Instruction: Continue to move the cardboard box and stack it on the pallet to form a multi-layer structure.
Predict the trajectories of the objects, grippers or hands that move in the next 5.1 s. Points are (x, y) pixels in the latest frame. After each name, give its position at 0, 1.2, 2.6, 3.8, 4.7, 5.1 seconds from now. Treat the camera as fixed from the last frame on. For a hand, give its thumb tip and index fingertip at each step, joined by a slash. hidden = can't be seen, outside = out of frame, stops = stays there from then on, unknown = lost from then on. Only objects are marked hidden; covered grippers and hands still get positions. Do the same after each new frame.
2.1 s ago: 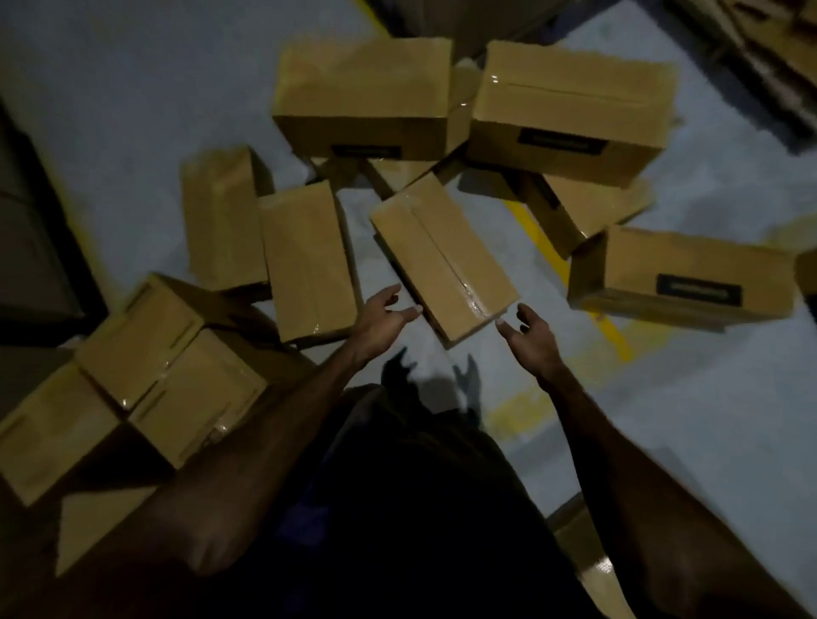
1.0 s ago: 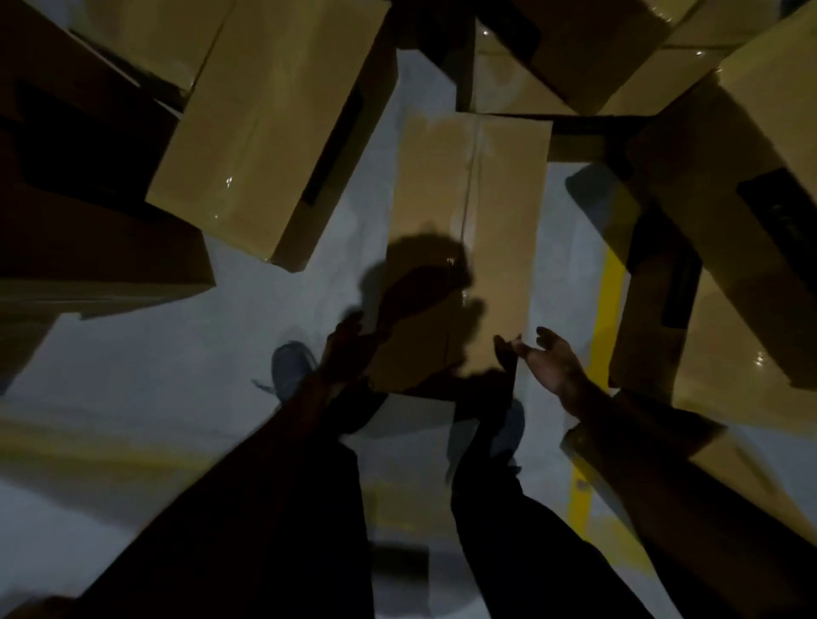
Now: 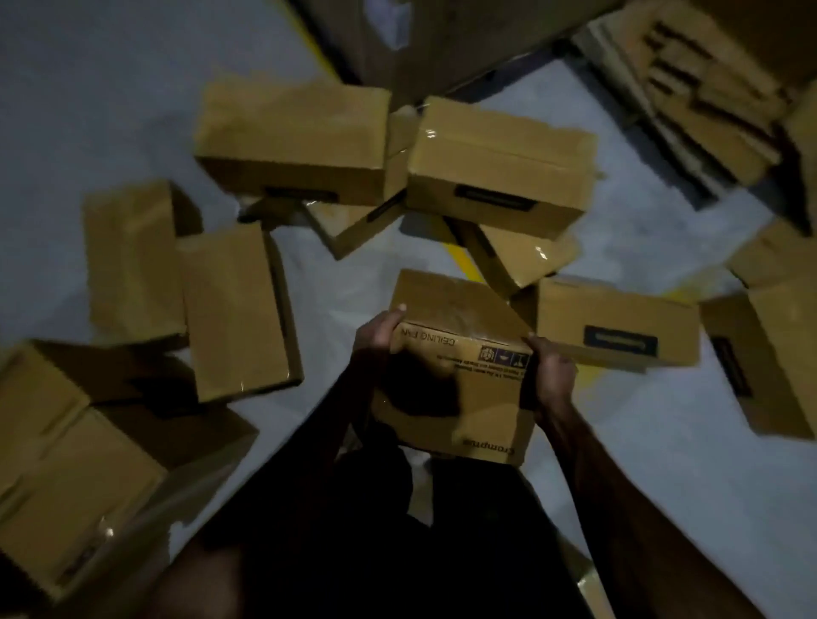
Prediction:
Crompton ceiling fan box with clear tape: (457, 364) outside outside outside outside outside
left hand: (407, 305)/(412, 326) outside outside outside outside outside
right hand: (528, 334)/(520, 346) outside outside outside outside outside

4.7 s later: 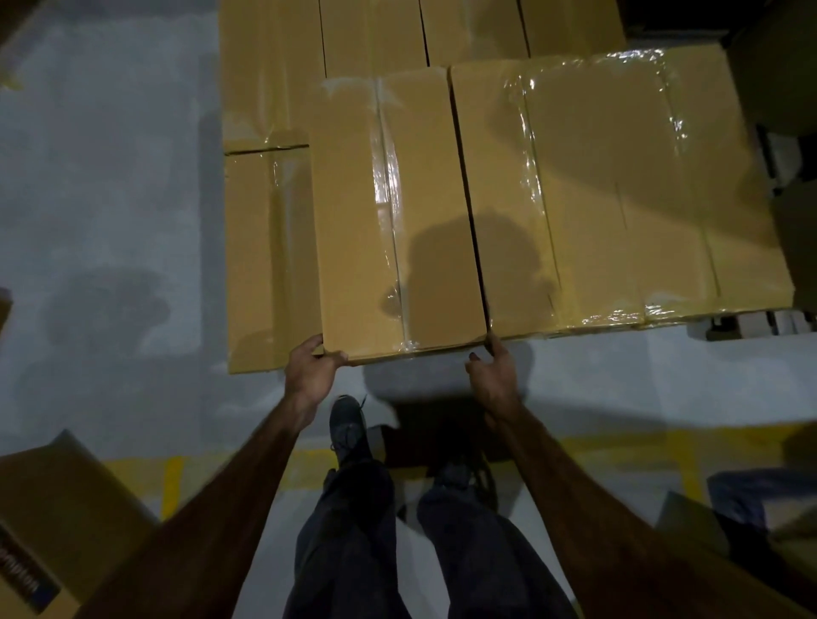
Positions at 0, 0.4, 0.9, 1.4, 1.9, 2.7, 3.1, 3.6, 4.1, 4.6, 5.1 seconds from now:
Crompton ceiling fan box with clear tape: (396, 214) (399, 216) (397, 214) (398, 212) (396, 212) (396, 218) (396, 225) (395, 227) (398, 236) stops
left hand: (343, 352)/(339, 335) (348, 354)/(335, 332) (349, 355)/(334, 328) (349, 354)/(331, 327) (348, 354)/(339, 329) (354, 280)/(343, 271) (348, 216)/(331, 217) (341, 211)/(324, 201) (346, 140)/(325, 141) (347, 117)/(309, 108) (348, 114)/(309, 106)
right hand: (474, 366)/(492, 337) (474, 368)/(492, 345) (469, 369)/(492, 339) (472, 370)/(495, 336) (476, 372)/(491, 342) (469, 293)/(477, 255) (464, 233)/(473, 198) (469, 235)/(468, 199) (458, 150)/(464, 119) (453, 132)/(460, 100) (457, 136)/(461, 102)

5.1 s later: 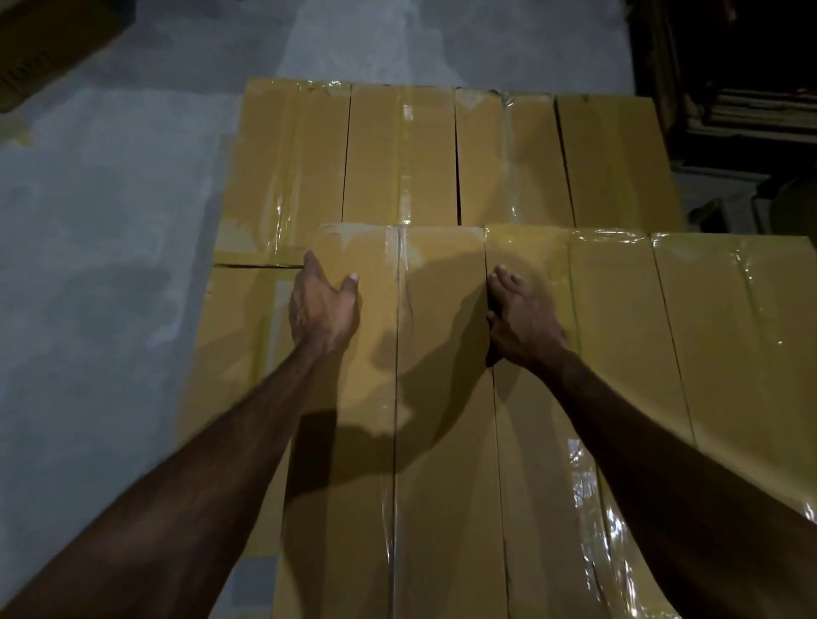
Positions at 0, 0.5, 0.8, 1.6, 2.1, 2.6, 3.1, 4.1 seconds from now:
Crompton ceiling fan box with clear tape: (397, 408) (398, 406) (400, 402) (395, 382) stops
left hand: (356, 273)/(311, 254) (354, 278)/(306, 259) (350, 335)/(301, 313) (335, 528)/(277, 489) (325, 586)/(274, 542) outside outside unknown
right hand: (487, 313)/(495, 271) (486, 314)/(497, 272) (485, 348)/(497, 306) (510, 540)/(511, 481) (514, 591)/(511, 526) outside outside unknown

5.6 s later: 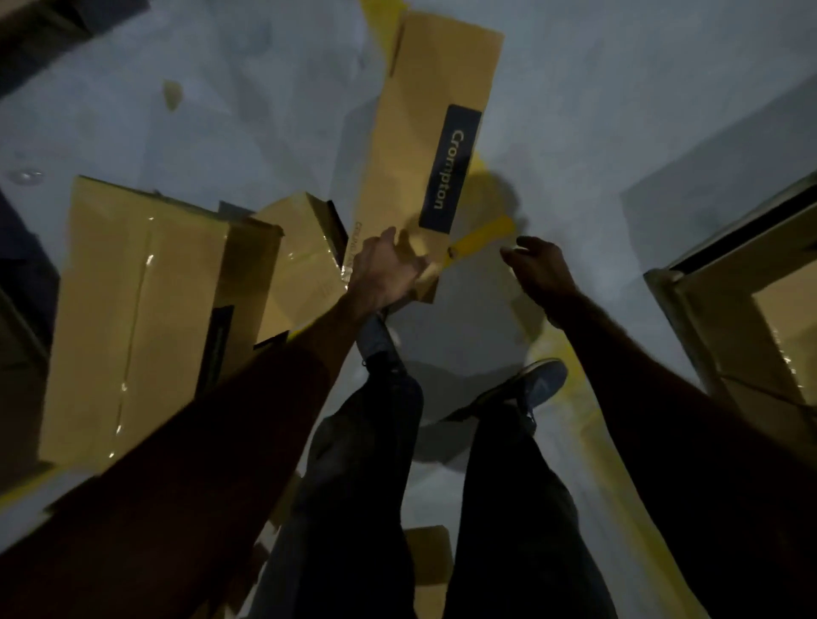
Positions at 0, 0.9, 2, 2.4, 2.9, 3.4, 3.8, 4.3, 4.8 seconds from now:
Crompton box with yellow tape and torn top: (425, 153) (388, 132) (638, 236) outside outside outside outside outside outside
left hand: (436, 256)/(395, 238) (390, 211)/(335, 181) (700, 303)/(675, 294) unknown
right hand: (498, 244)/(518, 241) (459, 227)/(454, 247) outside unknown

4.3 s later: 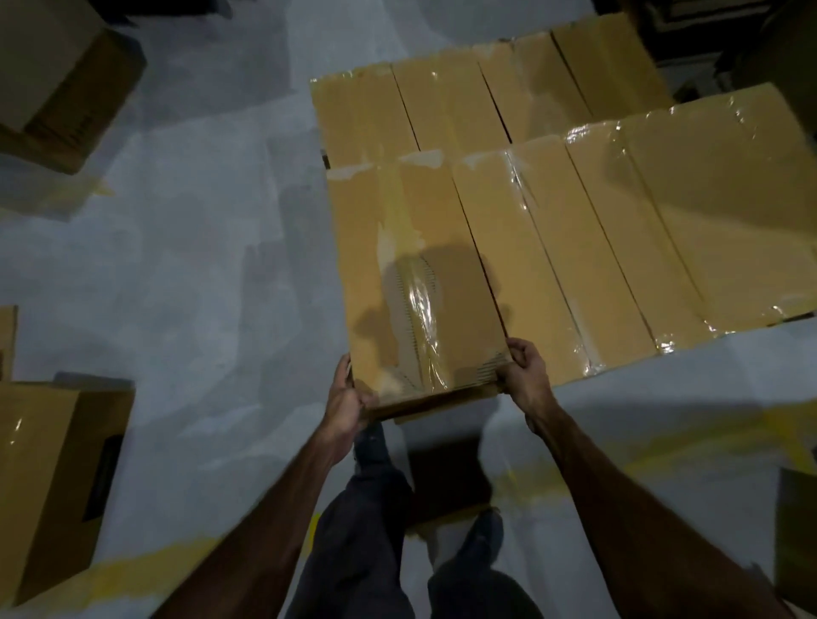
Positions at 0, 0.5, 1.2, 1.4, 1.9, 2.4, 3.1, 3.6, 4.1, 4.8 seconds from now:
left hand: (371, 405)/(359, 354) (377, 412)/(384, 383) (394, 427)/(383, 396) (392, 428)/(382, 398) (404, 428)/(393, 400) (393, 386)/(374, 350) (349, 345)/(346, 316) (358, 311)/(356, 290) (360, 301)/(368, 297) (359, 311)/(369, 303)
right hand: (500, 367)/(508, 345) (501, 412)/(509, 381) (547, 423)/(534, 383) (554, 428)/(535, 383) (555, 428)/(534, 382) (522, 492)/(533, 443) (422, 444)/(443, 443) (415, 432)/(449, 416) (404, 435)/(445, 415) (417, 427)/(451, 410)

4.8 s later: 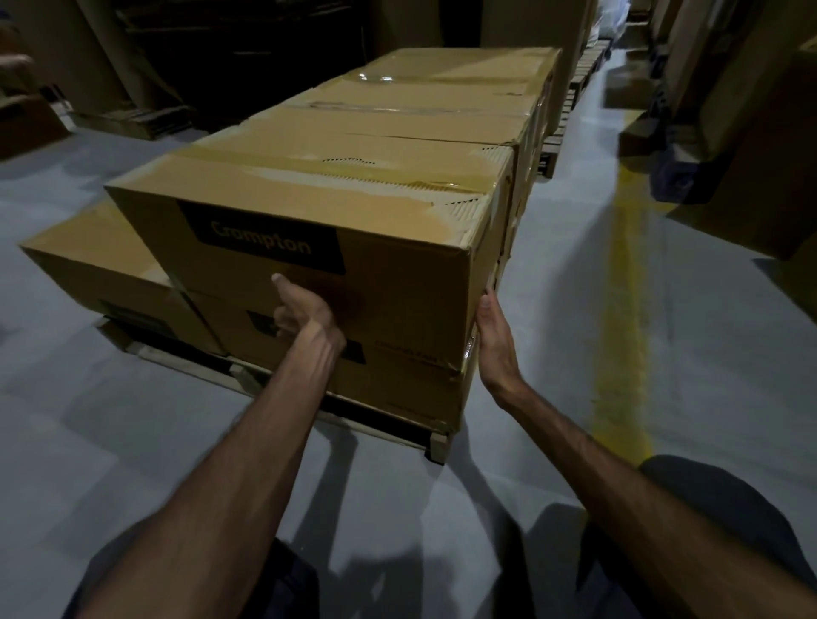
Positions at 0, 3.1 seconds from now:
left hand: (270, 275)/(280, 302) (253, 302)/(268, 316)
right hand: (481, 292)/(485, 280) (488, 280)/(501, 265)

